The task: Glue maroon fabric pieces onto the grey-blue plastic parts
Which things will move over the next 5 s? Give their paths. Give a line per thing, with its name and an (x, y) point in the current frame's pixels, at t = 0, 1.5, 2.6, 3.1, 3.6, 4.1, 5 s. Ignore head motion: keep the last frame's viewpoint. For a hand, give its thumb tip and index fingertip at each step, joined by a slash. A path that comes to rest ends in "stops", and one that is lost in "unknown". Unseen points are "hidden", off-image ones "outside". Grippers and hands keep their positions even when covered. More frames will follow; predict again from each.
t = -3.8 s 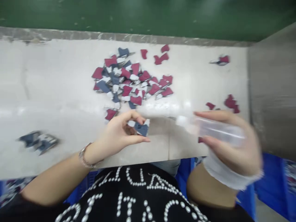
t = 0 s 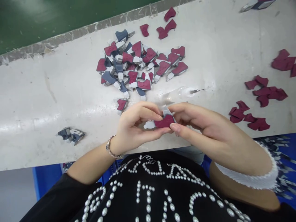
clear plastic glue bottle: (182, 94) (182, 94) (182, 94) (182, 94) (182, 94) (176, 96) hidden
grey-blue plastic part: (162, 120) (165, 120) (159, 125) (157, 125) (157, 126) (69, 106) (69, 106)
grey-blue plastic part: (77, 136) (77, 136) (77, 136) (77, 136) (77, 136) (88, 129) (128, 108)
maroon fabric piece: (164, 122) (165, 125) (164, 128) hidden hidden hidden (75, 110)
left hand: (170, 135)/(162, 121) (169, 131)/(165, 123) (171, 134)/(162, 129) (169, 131)/(162, 128) (171, 135)/(160, 132) (81, 130)/(71, 121) (132, 113)/(132, 98)
right hand: (170, 127)/(162, 115) (175, 125)/(161, 118) (172, 130)/(157, 118) (169, 127)/(157, 118) (167, 129)/(158, 115) (168, 104)/(170, 87) unknown

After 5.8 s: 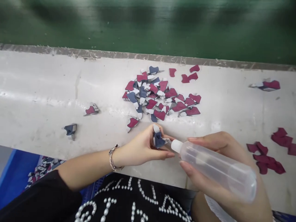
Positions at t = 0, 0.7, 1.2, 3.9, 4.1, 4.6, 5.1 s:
clear plastic glue bottle: (215, 168) (218, 170) (205, 169) hidden (248, 166) (195, 133) (194, 136)
grey-blue plastic part: (159, 139) (157, 137) (159, 140) (162, 142) (161, 147) (163, 144) (166, 147)
left hand: (175, 154)/(163, 137) (171, 149)/(161, 127) (174, 157)/(160, 133) (171, 157)/(161, 135) (168, 160)/(160, 139) (172, 157)/(162, 141) (170, 156)/(166, 144)
right hand: (183, 157)/(194, 147) (182, 159)/(193, 147) (172, 155)/(185, 149) unknown

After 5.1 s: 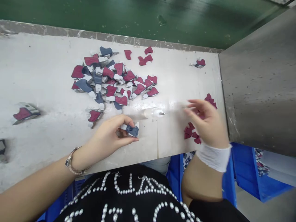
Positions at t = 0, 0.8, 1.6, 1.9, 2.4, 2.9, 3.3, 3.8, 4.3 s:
grey-blue plastic part: (132, 130) (136, 129) (138, 130) (137, 130) (139, 129) (138, 130) (139, 130) (139, 131) (140, 136)
maroon fabric piece: hidden hidden (184, 108) (190, 106) (154, 145) (141, 133) (138, 136) (138, 134) (138, 141)
left hand: (138, 137)/(133, 128) (139, 136)/(138, 127) (137, 135)/(137, 130) (137, 137)/(136, 130) (140, 142)/(133, 132) (139, 139)/(134, 133) (140, 141)/(136, 134) (141, 142)/(137, 136) (141, 148)/(136, 143)
right hand: (183, 108)/(186, 100) (188, 111)/(194, 108) (179, 108)/(180, 108) (192, 104)/(188, 100) (154, 149)/(155, 145) (142, 137)/(143, 138) (144, 136)/(146, 139) (141, 135)/(148, 138) (142, 139)/(141, 142)

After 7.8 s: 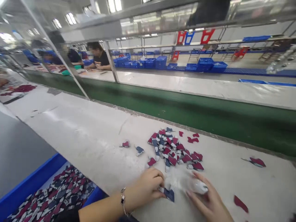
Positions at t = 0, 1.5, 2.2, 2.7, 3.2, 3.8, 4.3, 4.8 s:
clear plastic glue bottle: hidden (204, 197) (202, 199) (201, 199) (206, 208) (215, 212) (207, 201) (201, 193)
grey-blue plastic part: (168, 194) (178, 187) (177, 186) (177, 186) (177, 185) (177, 185) (177, 188) (177, 185)
left hand: (168, 202)/(165, 187) (181, 205)/(179, 186) (181, 205)/(180, 187) (181, 204)/(180, 187) (180, 202)/(179, 184) (180, 203)/(179, 184) (180, 207)/(182, 186) (179, 202)/(178, 183)

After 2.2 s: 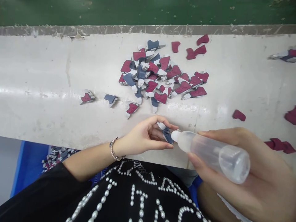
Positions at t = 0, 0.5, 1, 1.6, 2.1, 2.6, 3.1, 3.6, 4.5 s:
clear plastic glue bottle: (213, 154) (213, 156) (219, 164) (229, 159) (212, 142) (201, 130) (193, 121) stops
maroon fabric piece: (239, 115) (239, 115) (239, 115) (239, 115) (239, 115) (239, 115) (239, 115) (226, 126) (170, 140)
left hand: (172, 149)/(171, 128) (172, 149)/(170, 129) (172, 146)/(170, 126) (170, 146)/(170, 126) (171, 150)/(174, 126) (169, 149)/(168, 127) (172, 152)/(164, 135) (170, 144)/(167, 133) (174, 147)/(171, 138)
right hand: (193, 150)/(203, 145) (190, 152)/(204, 147) (196, 161)/(207, 155) (205, 152)/(213, 149) unknown

